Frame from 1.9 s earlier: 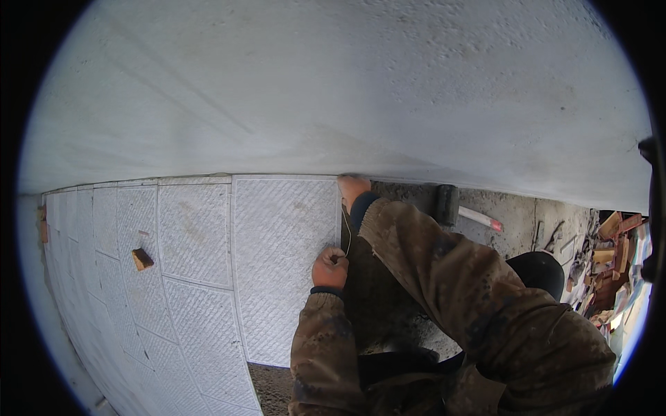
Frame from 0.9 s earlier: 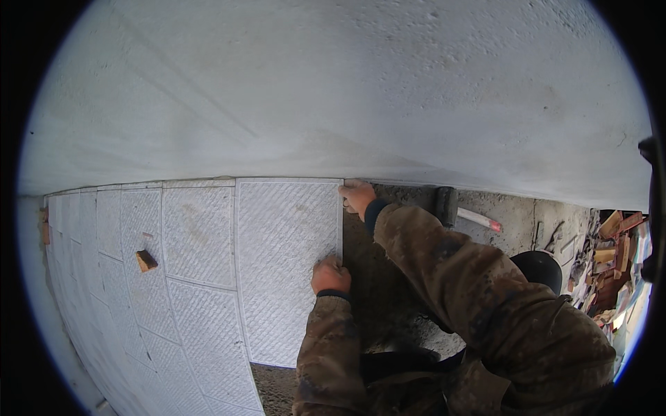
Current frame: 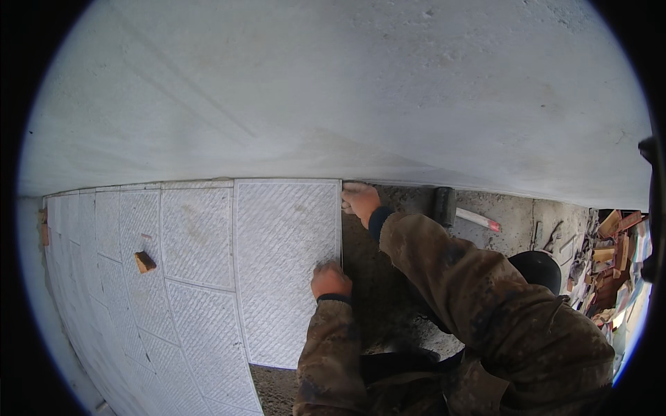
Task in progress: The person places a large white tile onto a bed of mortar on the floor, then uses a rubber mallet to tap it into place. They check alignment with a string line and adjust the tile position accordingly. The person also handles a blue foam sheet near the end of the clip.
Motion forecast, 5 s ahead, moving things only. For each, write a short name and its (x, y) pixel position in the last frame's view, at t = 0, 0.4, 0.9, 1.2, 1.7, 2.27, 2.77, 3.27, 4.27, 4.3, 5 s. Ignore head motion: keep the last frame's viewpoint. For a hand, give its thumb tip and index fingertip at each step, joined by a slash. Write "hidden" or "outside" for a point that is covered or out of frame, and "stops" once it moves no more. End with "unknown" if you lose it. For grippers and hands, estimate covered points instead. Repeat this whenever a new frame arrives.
thin white string line: (341, 237) (341, 242) (341, 250) (341, 255) (354, 276) stops
left hand: (337, 273)/(338, 272) (338, 273)/(338, 274) (337, 271)/(338, 273) (336, 274)/(335, 273) (317, 293)/(314, 288) (323, 294)/(319, 290) (322, 292)/(319, 291) (322, 290)/(318, 292) (379, 309)/(372, 302) (391, 312)/(385, 306) outside
right hand: (341, 191)/(342, 187) (341, 209)/(346, 207) (336, 224)/(341, 227) (336, 223)/(340, 226) (337, 223)/(340, 227) (335, 223)/(341, 226) (332, 225)/(343, 228) (365, 235)/(377, 232) (501, 268)/(497, 259) (511, 270)/(507, 262) (574, 284)/(581, 276)

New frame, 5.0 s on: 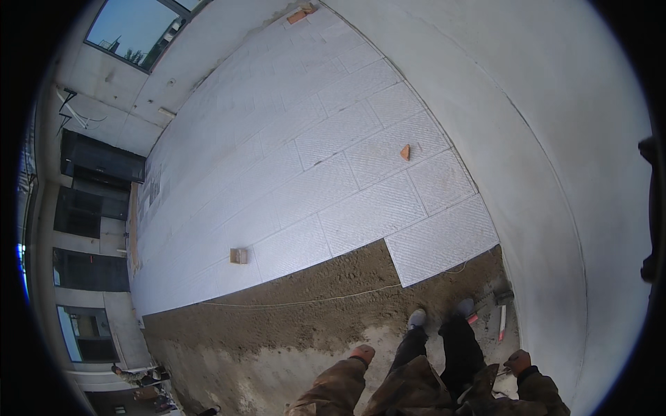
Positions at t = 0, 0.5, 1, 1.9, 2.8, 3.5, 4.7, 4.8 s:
left hand: (373, 350)/(373, 352) (372, 371)/(374, 374) (392, 384)/(395, 385) outside outside outside outside outside
right hand: (506, 363)/(511, 363) (501, 341)/(502, 345) (518, 311)/(518, 306) (422, 317)/(426, 322) (358, 365)/(363, 366) (300, 388)/(302, 387) outside outside

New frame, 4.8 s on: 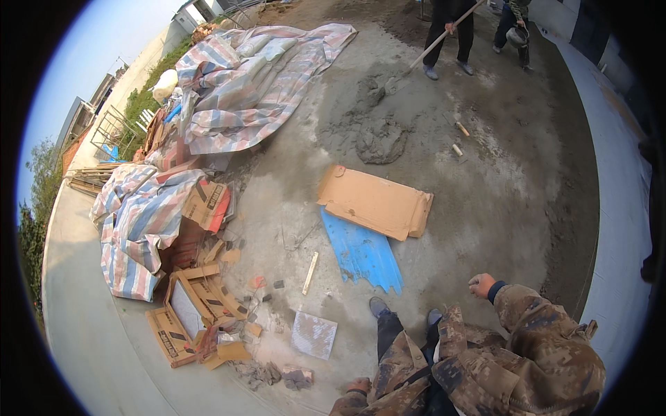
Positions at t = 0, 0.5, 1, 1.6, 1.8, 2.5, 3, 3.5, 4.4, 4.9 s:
flattened brown cardboard sheet: (375, 202) (375, 202) (375, 202) (373, 206) (372, 203) (280, 247) (293, 244) stops
blue foam sheet: (361, 250) (361, 250) (361, 250) (361, 250) (361, 250) (361, 250) (361, 250) (354, 234) (324, 192) (350, 211)
left hand: (367, 378)/(369, 381) (343, 286)/(345, 289) (365, 252)/(366, 257) (368, 235)/(369, 241) (363, 230)/(363, 231) (247, 294)/(242, 298) (302, 307)/(300, 310) (368, 276)/(371, 276) (357, 266)/(361, 266) (354, 267)/(358, 266)
right hand: (470, 288)/(469, 286) (441, 293)/(441, 293) (428, 289)/(428, 285) (431, 291)/(430, 285) (429, 288)/(429, 283) (428, 289)/(426, 284) (398, 261)/(403, 260) (388, 259)/(397, 255) (366, 220)/(351, 213) (372, 244)/(362, 239)

